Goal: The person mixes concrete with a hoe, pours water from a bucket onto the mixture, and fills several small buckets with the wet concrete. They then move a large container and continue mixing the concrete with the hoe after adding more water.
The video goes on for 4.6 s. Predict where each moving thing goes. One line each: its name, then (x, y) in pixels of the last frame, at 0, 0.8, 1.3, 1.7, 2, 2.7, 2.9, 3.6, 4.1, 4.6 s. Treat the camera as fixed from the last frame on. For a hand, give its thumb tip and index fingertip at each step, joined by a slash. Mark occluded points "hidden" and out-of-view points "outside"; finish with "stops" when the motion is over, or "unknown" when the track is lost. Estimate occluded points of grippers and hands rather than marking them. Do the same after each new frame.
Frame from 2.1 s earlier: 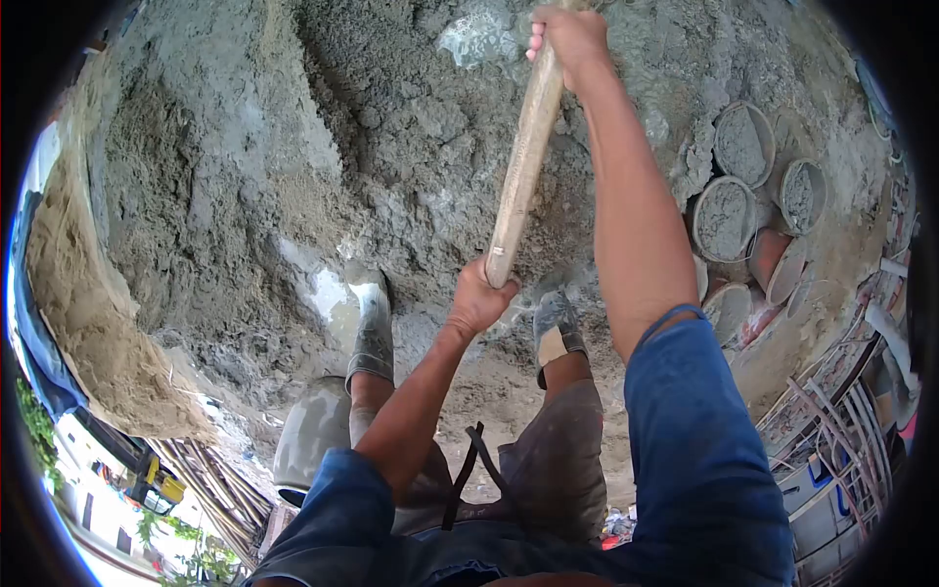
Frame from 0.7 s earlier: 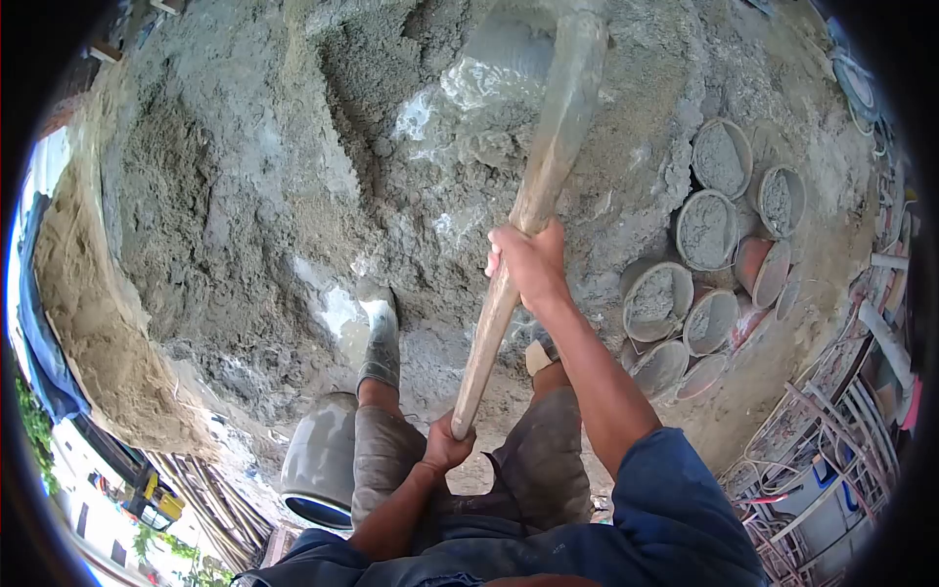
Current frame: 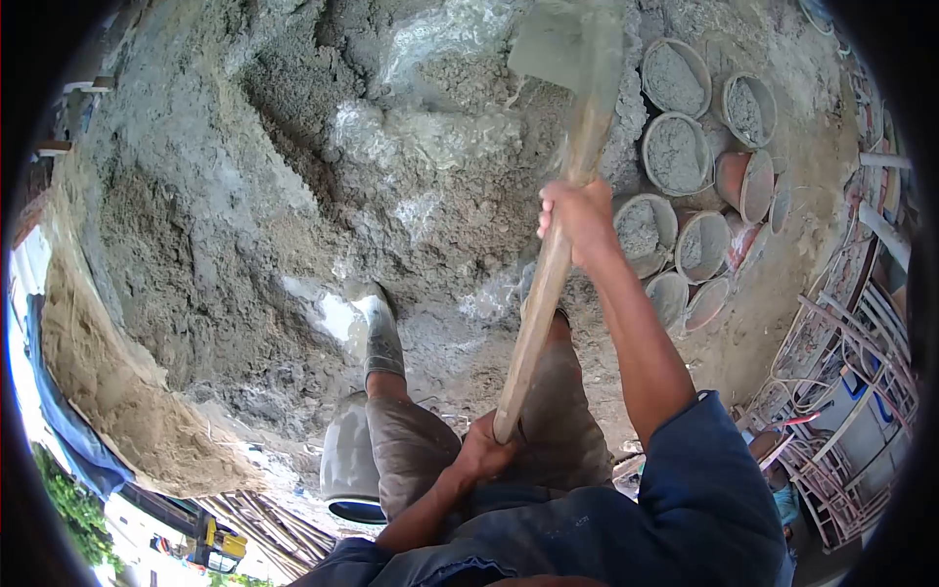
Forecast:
wooden-handled hoe: (575, 183) (440, 301) (503, 146) (446, 237) (388, 142) (494, 122) (434, 199) (444, 243) (453, 231) (464, 138)
left hand: (518, 433)/(515, 419) (370, 519)/(361, 508) (466, 345)/(455, 334) (452, 485)/(443, 470) (417, 356)/(410, 356) (444, 322)/(437, 309) (404, 461)/(404, 451) (354, 447)/(352, 437) (388, 465)/(383, 456) (428, 328)/(420, 308)
right hand: (545, 184)/(551, 188) (398, 324)/(405, 327) (490, 88)/(495, 93) (422, 248)/(429, 249) (364, 105)/(367, 106) (491, 56)/(494, 60) (410, 201)/(416, 203) (413, 236)/(421, 239) (423, 239)/(430, 243) (463, 73)/(466, 77)

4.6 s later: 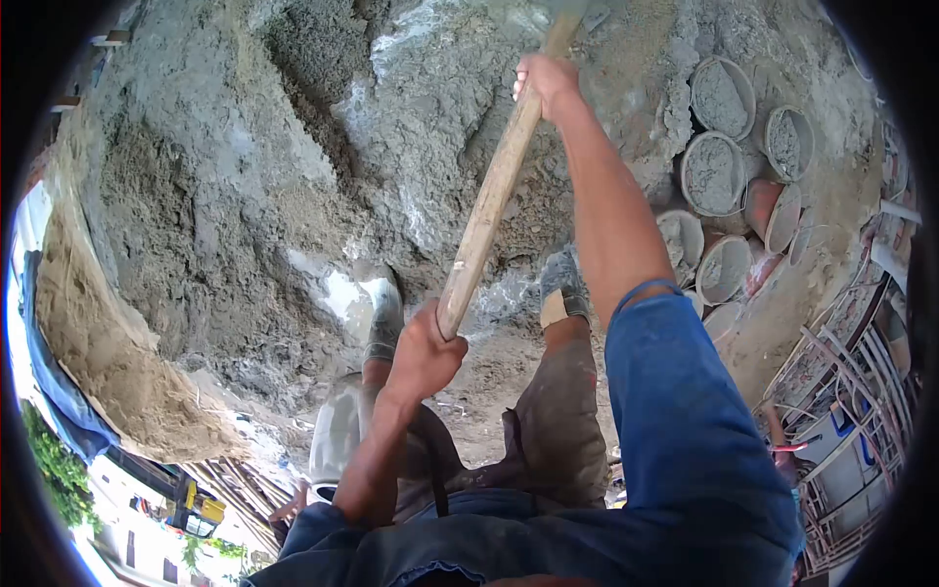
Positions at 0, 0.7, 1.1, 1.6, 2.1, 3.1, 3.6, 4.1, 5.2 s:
wooden-handled hoe: (519, 129) (508, 94) (466, 223) (531, 181) (477, 300) (563, 214) (500, 258) (723, 338) (823, 302)
left hand: (456, 334)/(448, 310) (449, 300)/(440, 289) (446, 500)/(443, 487) (429, 385)/(424, 364) (359, 523)/(355, 510) (426, 489)/(423, 467) (414, 506)/(397, 443) unknown
right hand: (521, 57)/(524, 63) (505, 40)/(508, 44) (438, 231)/(443, 230) (536, 124)/(539, 129) (416, 345)/(427, 341) (526, 230)/(531, 233) (492, 176)/(492, 180) (612, 181)/(613, 189) (825, 269)/(824, 273)

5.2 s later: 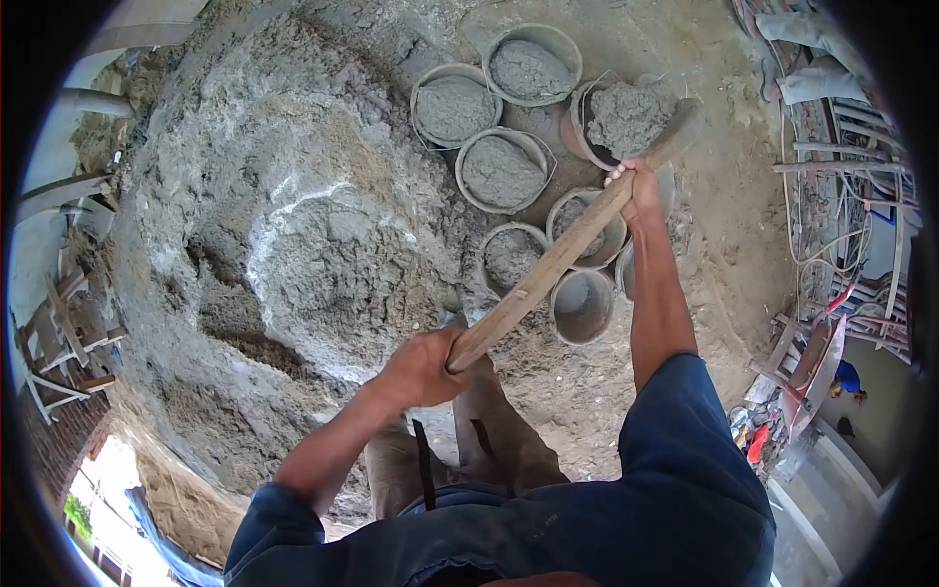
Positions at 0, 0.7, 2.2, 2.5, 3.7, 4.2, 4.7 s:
wooden-handled hoe: (599, 217) (403, 264) (581, 434) (769, 363) (328, 337) (301, 434) (515, 431)
left hand: (458, 370)/(460, 340) (406, 454)/(396, 441) outside outside/(789, 527) (369, 475)/(361, 464) (279, 553)/(276, 503) outside
right hand: (625, 154)/(626, 159) (356, 309)/(364, 293) (541, 308)/(545, 318) (740, 262)/(741, 270) (311, 320)/(318, 321) (300, 339)/(304, 341) (518, 317)/(521, 325)

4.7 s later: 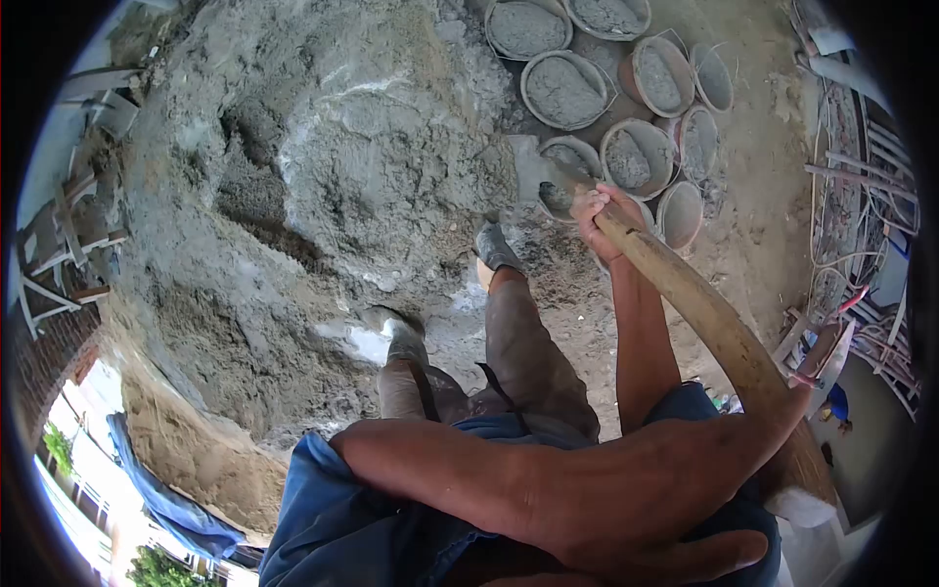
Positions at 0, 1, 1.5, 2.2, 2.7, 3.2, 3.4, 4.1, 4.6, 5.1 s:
wooden-handled hoe: (634, 242) (678, 227) (384, 246) (483, 248) (761, 196) (657, 155) (579, 171) (402, 245) (359, 215) (436, 191)
left hand: (743, 560)/(794, 398) (475, 304)/(478, 293) (393, 384)/(383, 371) (489, 526)/(543, 357) (755, 489)/(778, 285) (480, 268)/(476, 252) (469, 365)/(461, 349) (459, 398)/(453, 392) (425, 326)/(416, 326) (468, 358)/(460, 350)
right hand: (600, 181)/(604, 188) (669, 213)/(675, 209) (376, 192)/(380, 193) (466, 172)/(472, 179) (747, 140)/(747, 144) (654, 131)/(659, 131) (541, 187)/(549, 166) (387, 266)/(393, 255) (346, 203)/(350, 201) (408, 216)/(417, 204)

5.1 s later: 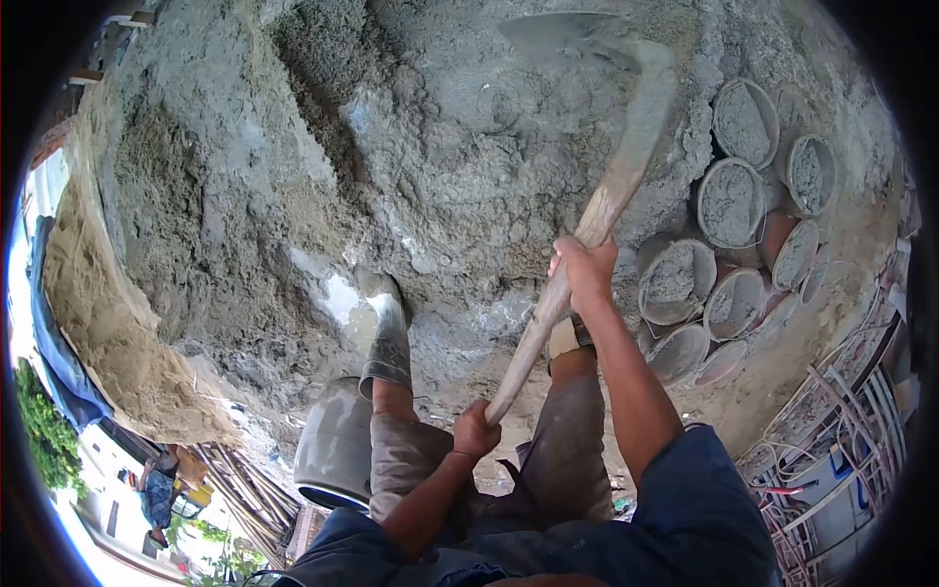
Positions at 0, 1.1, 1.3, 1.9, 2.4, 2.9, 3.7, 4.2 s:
wooden-handled hoe: (596, 223) (488, 217) (540, 271) (464, 286) (466, 346) (549, 163) (501, 144) (578, 257)
left hand: (494, 418)/(489, 404) (470, 430)/(462, 413) (489, 494)/(490, 475) (364, 445)/(370, 422) (315, 506)/(315, 493) (405, 374)/(401, 358) (430, 335)/(425, 325) (476, 488)/(475, 476)
right hand: (559, 235)/(575, 226) (468, 217)/(473, 219) (504, 306)/(524, 286) (497, 212)/(503, 213) (381, 373)/(405, 364) (534, 114)/(544, 121) (486, 109)/(493, 113) (546, 268)/(567, 257)

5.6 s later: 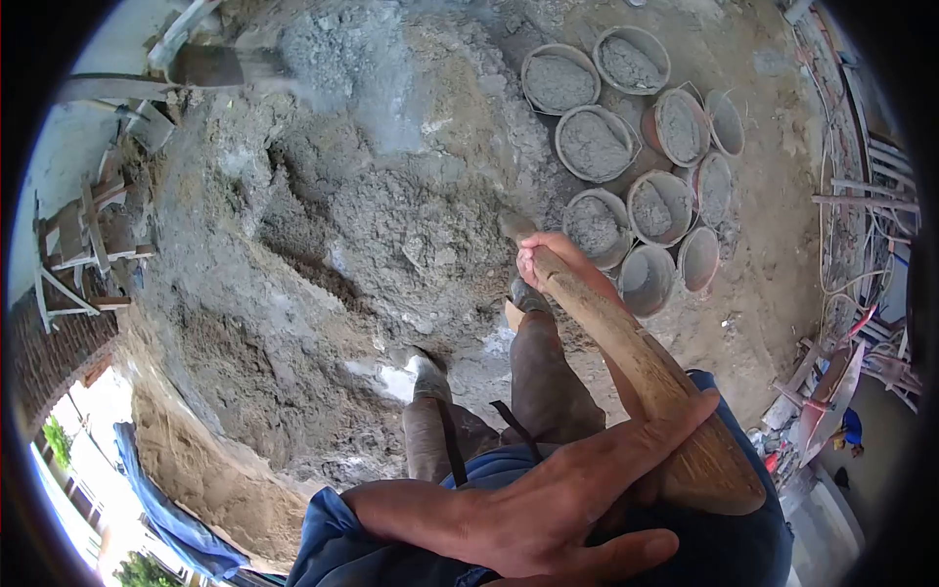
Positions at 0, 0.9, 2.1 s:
wooden-handled hoe: (580, 301) (733, 178) (389, 327)
left hand: (664, 543)/(693, 384) (685, 224)/(678, 203) (399, 469)/(393, 463)
right hand: (523, 234)/(528, 242) (752, 143)/(753, 145) (404, 329)/(411, 313)

